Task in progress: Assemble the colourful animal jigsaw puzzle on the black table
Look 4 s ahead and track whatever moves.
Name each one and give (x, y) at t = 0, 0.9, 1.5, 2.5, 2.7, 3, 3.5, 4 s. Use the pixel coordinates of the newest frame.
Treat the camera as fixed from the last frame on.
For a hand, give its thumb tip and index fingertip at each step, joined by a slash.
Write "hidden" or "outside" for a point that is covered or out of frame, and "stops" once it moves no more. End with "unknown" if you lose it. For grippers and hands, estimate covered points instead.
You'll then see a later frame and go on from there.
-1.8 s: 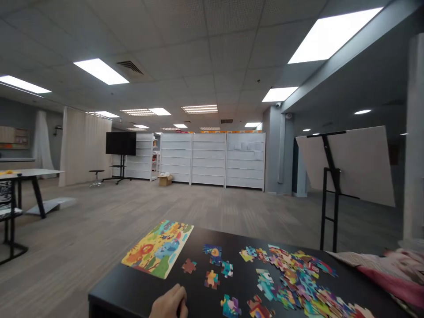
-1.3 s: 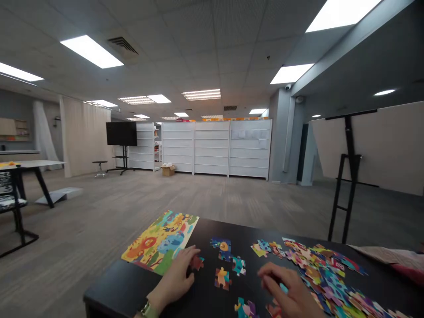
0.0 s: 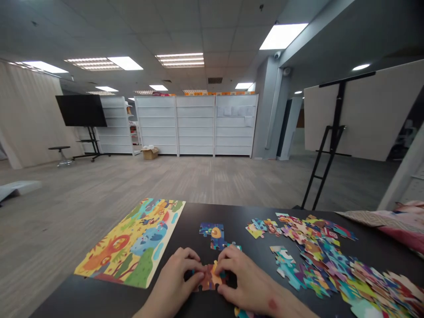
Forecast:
red-brown puzzle piece with teal corner: (206, 277) (205, 276) (198, 268) (197, 276) stops
left hand: (201, 273)/(207, 277) (195, 278)/(208, 268) (193, 277)/(201, 254) (179, 287)/(195, 254) (180, 288)/(196, 253) (183, 289)/(199, 256) stops
right hand: (222, 291)/(217, 284) (222, 293)/(217, 286) (226, 295)/(218, 271) (229, 294)/(219, 270) (227, 293)/(218, 272) (221, 291)/(213, 284) (220, 289)/(212, 288) (225, 284)/(213, 265)

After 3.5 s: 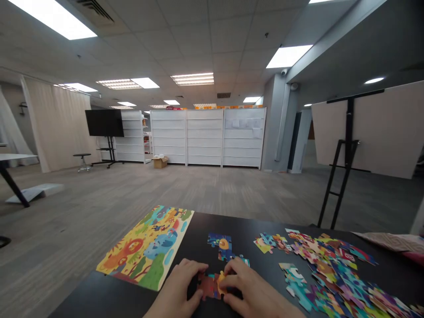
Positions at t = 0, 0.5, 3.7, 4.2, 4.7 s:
red-brown puzzle piece with teal corner: (208, 285) (207, 286) hidden hidden (201, 278)
red-brown puzzle piece with blue edge: hidden hidden hidden outside (319, 310)
right hand: (228, 299)/(220, 297) (232, 294)/(221, 275) outside/(315, 305) outside/(326, 294) outside/(310, 287)

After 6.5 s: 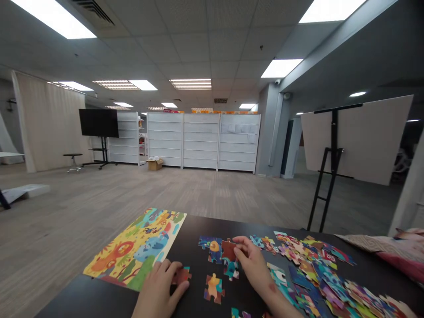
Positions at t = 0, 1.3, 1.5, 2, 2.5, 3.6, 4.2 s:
red-brown puzzle piece with blue edge: (229, 251) (206, 269) (204, 269) (194, 272) (186, 289) (163, 304) (174, 312)
left hand: (185, 279)/(184, 270) (201, 274)/(202, 265) (199, 273)/(198, 266) (192, 275)/(185, 281) (183, 294)/(183, 269) (162, 294)/(166, 286) (165, 303)/(176, 305)
right hand: (233, 247)/(232, 243) (212, 268)/(215, 265) (217, 264)/(216, 264) (231, 289)/(221, 280) (225, 300)/(215, 285) (181, 282)/(181, 272) (189, 287)/(177, 278)

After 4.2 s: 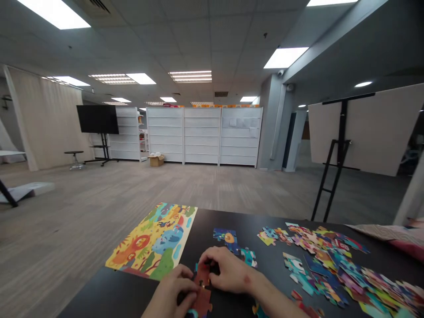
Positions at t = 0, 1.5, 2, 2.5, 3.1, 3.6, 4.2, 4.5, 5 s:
red-brown puzzle piece with teal corner: (203, 274) (205, 274) (205, 274) (209, 275) (213, 275) stops
orange and purple puzzle piece: hidden hidden hidden (237, 277) (237, 277) (231, 276) stops
red-brown puzzle piece with blue edge: (201, 302) hidden hidden hidden (216, 305) (217, 305) stops
right hand: (213, 278)/(200, 270) (217, 277)/(205, 272) (216, 279)/(204, 274) (246, 271)/(239, 257) (241, 288)/(234, 274) (232, 285)/(229, 287) (233, 283)/(228, 286) (232, 282)/(227, 287) (240, 283)/(229, 269)

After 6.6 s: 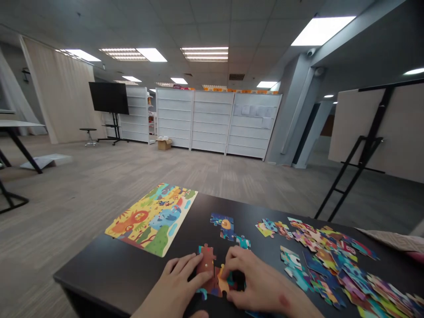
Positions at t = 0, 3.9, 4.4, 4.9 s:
right hand: (233, 297)/(223, 284) outside/(339, 301) outside outside/(333, 305)

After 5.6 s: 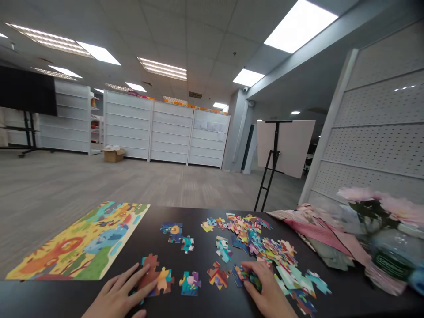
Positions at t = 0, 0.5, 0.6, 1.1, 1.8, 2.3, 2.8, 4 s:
dark blue multicoloured puzzle piece: (243, 276) (243, 274) (242, 274) (191, 243) (179, 246) (177, 245) (183, 245) (183, 245)
teal and white puzzle piece: (187, 244) (187, 244) (187, 244) hidden hidden hidden (201, 237) (198, 239)
left hand: (140, 312)/(156, 283) (140, 310)/(155, 283) (142, 304)/(155, 274) (175, 254)/(179, 235) (166, 265)/(173, 246) (166, 265)/(173, 247) (174, 263)/(178, 252) (139, 294)/(156, 249)
right hand: (245, 279)/(241, 267) (245, 282)/(238, 265) (246, 282)/(237, 266) (196, 249)/(185, 241) (184, 250)/(174, 242) (181, 249)/(176, 248) (208, 225)/(197, 221) (203, 232)/(194, 232)

